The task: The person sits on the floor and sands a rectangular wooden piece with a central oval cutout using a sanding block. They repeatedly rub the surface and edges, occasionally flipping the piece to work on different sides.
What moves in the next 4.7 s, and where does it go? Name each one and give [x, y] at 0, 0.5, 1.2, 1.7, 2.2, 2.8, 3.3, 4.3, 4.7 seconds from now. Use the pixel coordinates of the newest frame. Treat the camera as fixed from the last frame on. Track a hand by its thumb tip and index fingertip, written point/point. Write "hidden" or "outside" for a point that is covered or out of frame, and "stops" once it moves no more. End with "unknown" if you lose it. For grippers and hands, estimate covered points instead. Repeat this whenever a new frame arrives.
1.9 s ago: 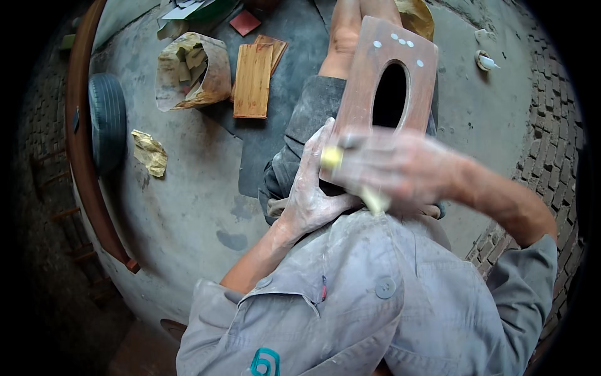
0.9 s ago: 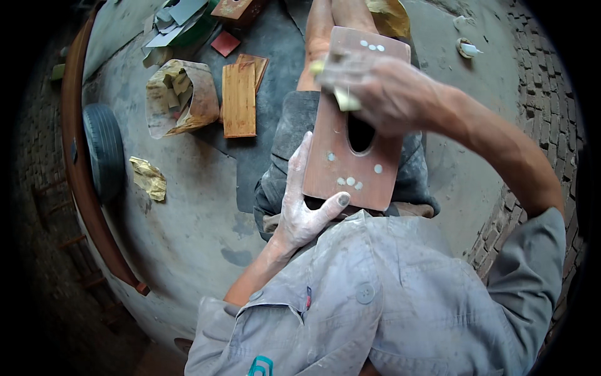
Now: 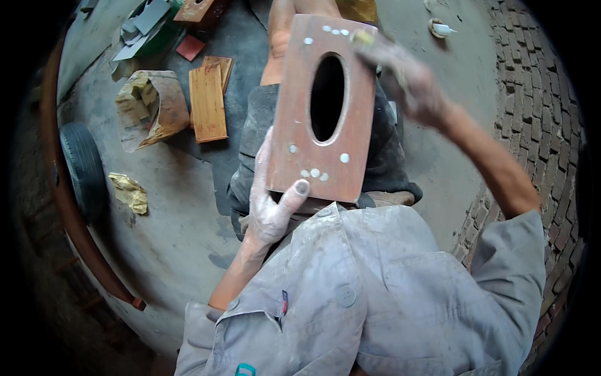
wooden tissue box with oval cutout: [325, 108] [326, 106] [279, 98] [295, 113] [314, 123] [291, 130] [295, 133] [290, 135] [290, 136]
folded grey-yellow sandpaper: [376, 52] [357, 211] [334, 15] [372, 12] [277, 2] [310, 10] outside [278, 25] [299, 52]
left hand: [303, 180]/[278, 133] [281, 164]/[276, 129] [245, 159]/[198, 133] [325, 180]/[203, 158] [306, 185]/[203, 167] [304, 181]/[199, 177] [335, 203]/[214, 175] [334, 183]/[208, 170] [340, 179]/[215, 166]
right hand: [380, 83]/[356, 56] [365, 180]/[333, 165] [329, 11]/[324, 10] [368, 14]/[362, 5] [268, 41]/outside outside [296, 3]/outside [275, 66]/[253, 33] [292, 109]/[257, 56]

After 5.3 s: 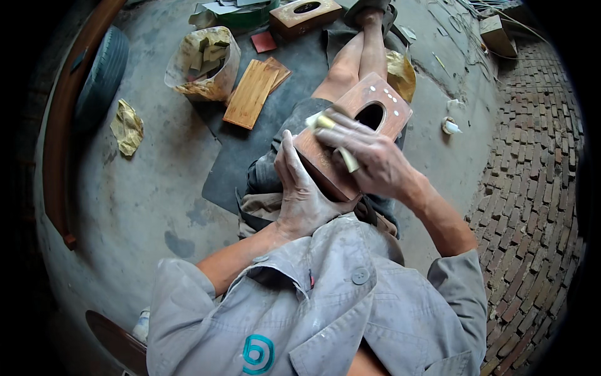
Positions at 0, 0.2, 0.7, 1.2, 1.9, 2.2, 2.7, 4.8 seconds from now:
folded grey-yellow sandpaper: [336, 141] [336, 135] [331, 148] [320, 155] [320, 155] [331, 133] [331, 134] [416, 83]
right hand: [345, 154]/[321, 129] [339, 155]/[317, 129] [337, 165]/[311, 142] [336, 164]/[310, 143] [332, 165]/[310, 140] [337, 159]/[317, 133] [332, 163]/[312, 138] [416, 87]/[404, 77]

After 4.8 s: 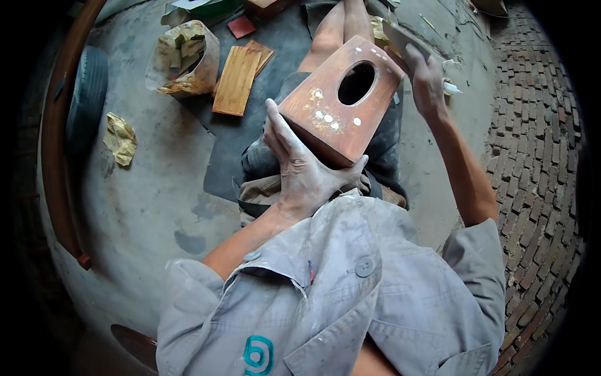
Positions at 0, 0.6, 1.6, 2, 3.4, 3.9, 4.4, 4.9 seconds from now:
wooden tissue box with oval cutout: [342, 102] [347, 100] [348, 95] [339, 106] [326, 100] [362, 83] [358, 89] [360, 92]
folded grey-yellow sandpaper: [406, 43] [356, 139] [340, 155] [377, 47] [481, 62] [388, 106] [383, 79] [383, 79]
left hand: [361, 162]/[263, 105] [358, 167]/[265, 109] [343, 157]/[271, 117] [342, 174]/[264, 116] [308, 158]/[237, 102] [353, 130]/[320, 60] [348, 129]/[325, 63] [358, 129]/[330, 71]
right hand: [407, 48]/[392, 38] [362, 148]/[339, 127] [348, 182]/[323, 150] [355, 87]/[344, 61] [472, 66]/[458, 61] [388, 103]/[383, 106] [377, 119]/[390, 126] [377, 142]/[390, 145]

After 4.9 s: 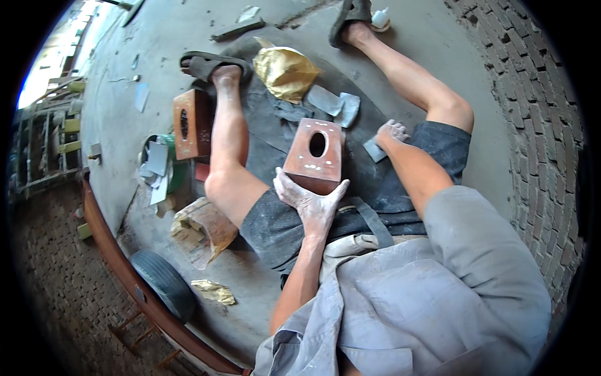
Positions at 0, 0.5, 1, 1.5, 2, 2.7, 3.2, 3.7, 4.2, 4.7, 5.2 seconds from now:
wooden tissue box with oval cutout: [315, 155] [316, 152] [298, 153] [304, 159] [312, 160] stops
red and grey sanding pad: [375, 149] [375, 149] [364, 147] [347, 126] [343, 141] [343, 125] [334, 124] [312, 141] [327, 128] [321, 154] [324, 124]
left hand: [344, 182]/[277, 171] [285, 159]/[274, 161] [253, 165]/[264, 162] [254, 171]/[270, 171] [260, 181]/[283, 172] [261, 182]/[282, 173] [263, 183]/[283, 175] [263, 184]/[282, 176] [266, 183]/[283, 176] stops
right hand: [382, 134]/[393, 123] [373, 136]/[384, 120] [368, 143]/[383, 130] [352, 141]/[349, 126] [335, 158]/[334, 140] [329, 139]/[329, 130] [321, 136]/[322, 125] [307, 164]/[300, 150] [341, 151]/[325, 146] [337, 171]/[318, 165] [334, 135]/[324, 128]

